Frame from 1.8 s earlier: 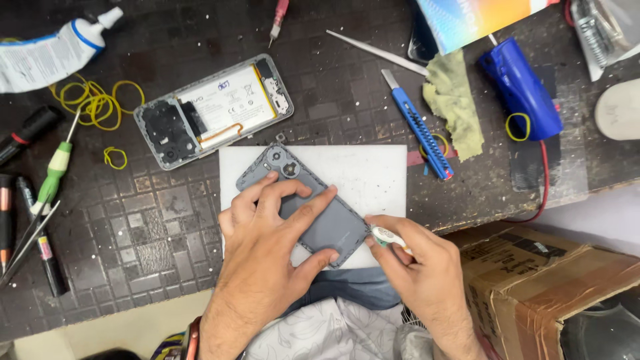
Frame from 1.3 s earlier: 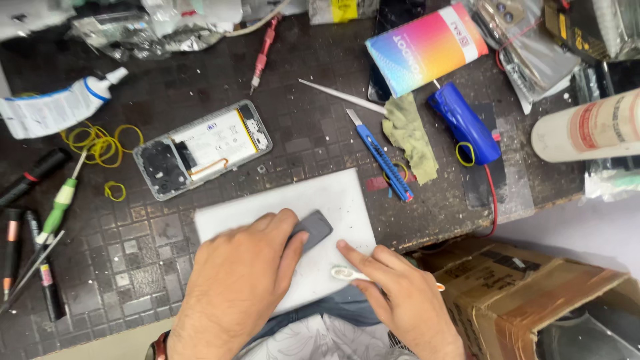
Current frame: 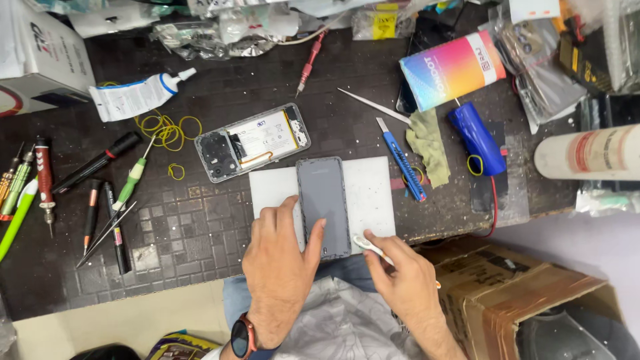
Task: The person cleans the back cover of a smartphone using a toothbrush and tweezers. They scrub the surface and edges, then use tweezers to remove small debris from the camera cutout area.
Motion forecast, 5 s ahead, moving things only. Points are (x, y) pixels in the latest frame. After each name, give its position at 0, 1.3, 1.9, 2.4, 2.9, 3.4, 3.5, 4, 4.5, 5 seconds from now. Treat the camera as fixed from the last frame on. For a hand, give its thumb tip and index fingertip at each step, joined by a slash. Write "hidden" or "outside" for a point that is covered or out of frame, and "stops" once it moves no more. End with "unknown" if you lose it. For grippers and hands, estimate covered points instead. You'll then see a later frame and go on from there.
grey phone back cover: (324, 208) (324, 210) (324, 209) (324, 209) (323, 207) (323, 206) (326, 208) (322, 206) (314, 214) (316, 220)
white and orange toothbrush: (392, 262) (389, 285) (389, 289) (390, 287) (390, 288) (393, 292) (392, 287) (372, 258) (380, 254) (375, 250)
left hand: (323, 224)/(294, 200) (331, 218)/(320, 187) (332, 218)/(320, 189) (332, 218)/(321, 189) (332, 218)/(321, 188) (332, 217)/(318, 185) (333, 217)/(310, 179) (330, 212)/(280, 166) (308, 219)/(263, 175) (310, 228)/(268, 188)
right hand: (366, 254)/(367, 234) (371, 280)/(355, 244) (371, 285)/(357, 246) (373, 288)/(357, 247) (373, 287)/(358, 247) (378, 287)/(372, 256) (375, 279)/(380, 256) (341, 259)/(356, 223) (351, 256)/(360, 232) (360, 248)/(366, 242)

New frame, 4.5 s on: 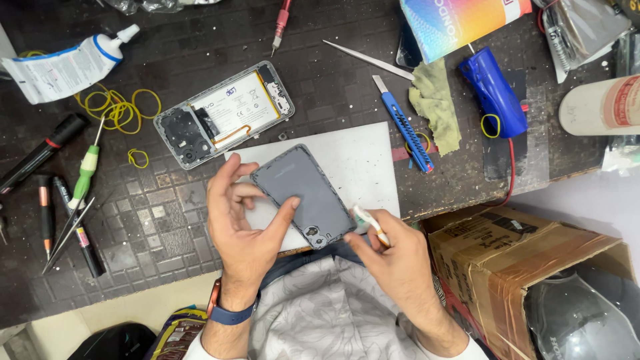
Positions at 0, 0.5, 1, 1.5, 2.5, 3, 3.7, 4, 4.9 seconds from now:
white and orange toothbrush: (380, 233) (374, 229) (371, 234) (399, 233) (381, 253) (394, 245) (395, 245) (404, 242) (391, 217)
left hand: (297, 202)/(239, 155) (300, 212)/(247, 171) (298, 205)/(227, 161) (297, 201)/(236, 156) (277, 186)/(247, 149) (256, 188)/(223, 161) (275, 235)/(255, 230) (320, 226)/(306, 187) (333, 220)/(322, 180)
right hand: (348, 238)/(356, 211) (358, 228)/(364, 221) (356, 227)/(366, 224) (390, 232)/(388, 234) (365, 248)/(372, 240) (382, 238)/(389, 218) (379, 238)/(387, 220) (393, 242)/(388, 211) (369, 208)/(353, 174)

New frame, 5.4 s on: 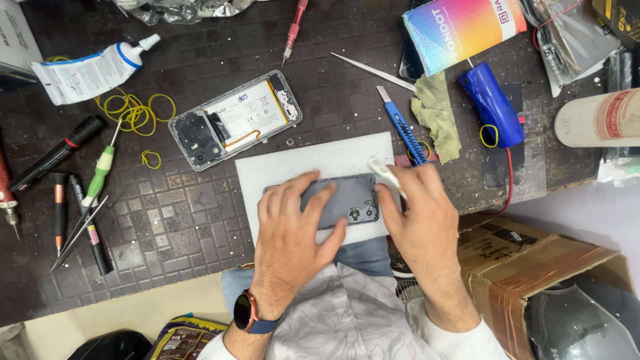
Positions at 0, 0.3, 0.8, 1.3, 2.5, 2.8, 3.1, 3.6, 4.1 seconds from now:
white and orange toothbrush: (408, 197) (393, 191) (398, 169) (417, 155) (419, 229) (430, 244) (423, 241) (416, 237) (413, 242)
right hand: (381, 189)/(387, 169) (363, 187)/(364, 172) (373, 177)/(377, 174) (381, 163)/(387, 150) (398, 224)/(384, 198) (403, 232)/(390, 206) (398, 230)/(384, 201) (397, 230)/(385, 203) (394, 236)/(384, 203)

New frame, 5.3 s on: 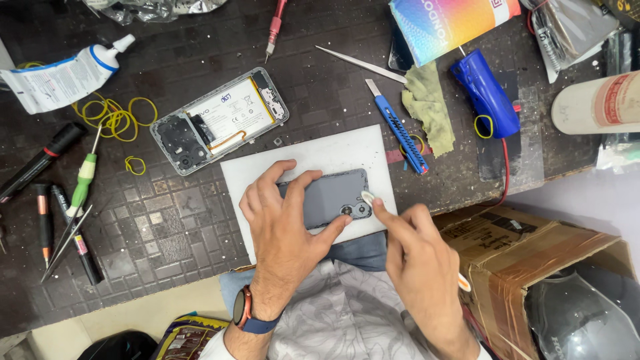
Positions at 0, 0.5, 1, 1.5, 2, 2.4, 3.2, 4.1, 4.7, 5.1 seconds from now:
grey phone back cover: (316, 200) (315, 202) (315, 202) (313, 203) (314, 205) (313, 205) (300, 219) (320, 212) (328, 232) (327, 232)
white and orange toothbrush: (414, 240) (414, 243) (413, 240) (412, 232) (402, 220) (425, 223) (412, 226) (414, 225) (411, 226) (393, 220)
left hand: (348, 221)/(316, 176) (346, 223)/(314, 177) (347, 223)/(315, 176) (345, 224)/(315, 174) (346, 227)/(318, 178) (345, 226)/(320, 178) (314, 207)/(276, 189) (342, 205)/(314, 149) (337, 221)/(311, 176) (338, 224)/(314, 181)
right hand: (392, 228)/(376, 201) (391, 230)/(376, 204) (390, 226)/(376, 200) (387, 218)/(374, 193) (387, 208)/(379, 182) (400, 216)/(391, 188) (395, 215)/(390, 188) (397, 212)/(388, 189) (392, 213)/(383, 189) (367, 217)/(348, 195)

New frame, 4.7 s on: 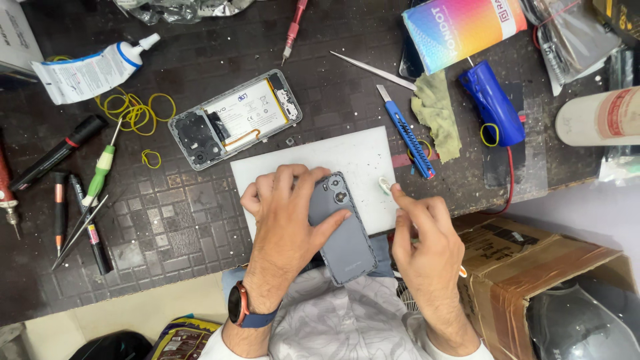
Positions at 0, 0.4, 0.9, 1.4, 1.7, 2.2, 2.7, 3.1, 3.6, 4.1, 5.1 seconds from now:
white and orange toothbrush: (420, 226) (402, 220) (399, 226) (399, 225) (402, 231) (405, 219) (440, 107) (434, 123) stops
silver tweezers: (375, 70) (375, 70) (375, 70) (375, 70) (375, 70) (375, 70) (375, 70) (372, 67) (368, 75) (367, 111) (367, 192)
left hand: (349, 218)/(326, 172) (349, 221)/(328, 178) (350, 221)/(328, 177) (348, 217)/(335, 185) (347, 214)/(334, 186) (348, 213)/(333, 182) (349, 215)/(334, 184) (349, 217)/(334, 184) (348, 216)/(334, 184) (346, 216)/(331, 183) (315, 198)/(311, 192)
right hand: (403, 212)/(395, 188) (378, 215)/(361, 192) (374, 217)/(357, 192) (372, 218)/(357, 187) (374, 222)/(357, 188) (385, 216)/(371, 183) (422, 125)/(434, 87) (355, 78)/(357, 61) (352, 75)/(352, 64) (369, 68)/(375, 52) (339, 200)/(334, 186)

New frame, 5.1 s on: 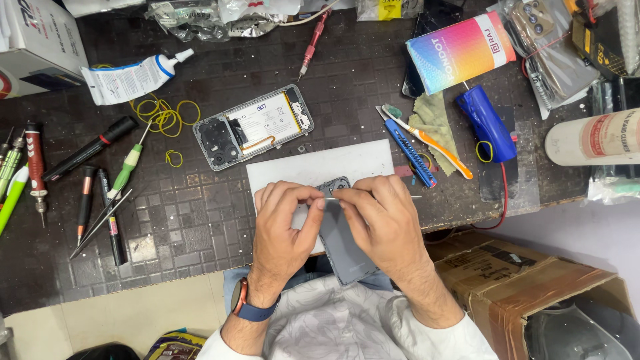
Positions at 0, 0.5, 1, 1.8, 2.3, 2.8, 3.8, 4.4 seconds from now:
silver tweezers: (370, 198) (374, 198) (381, 202) (460, 200) (397, 227) (420, 229) (395, 223) (383, 230)
left hand: (322, 202)/(319, 196) (324, 204)/(321, 198) (317, 204)/(313, 200) (270, 189)/(259, 193) (283, 193)/(272, 194) (326, 201)/(310, 177) (340, 203)/(329, 174) (338, 202)/(333, 173)
right hand: (344, 205)/(341, 191) (349, 205)/(344, 192) (356, 209)/(351, 197) (487, 207)/(478, 208) (393, 245)/(388, 216) (400, 240)/(405, 226) (369, 212)/(383, 209) (363, 214)/(369, 208)

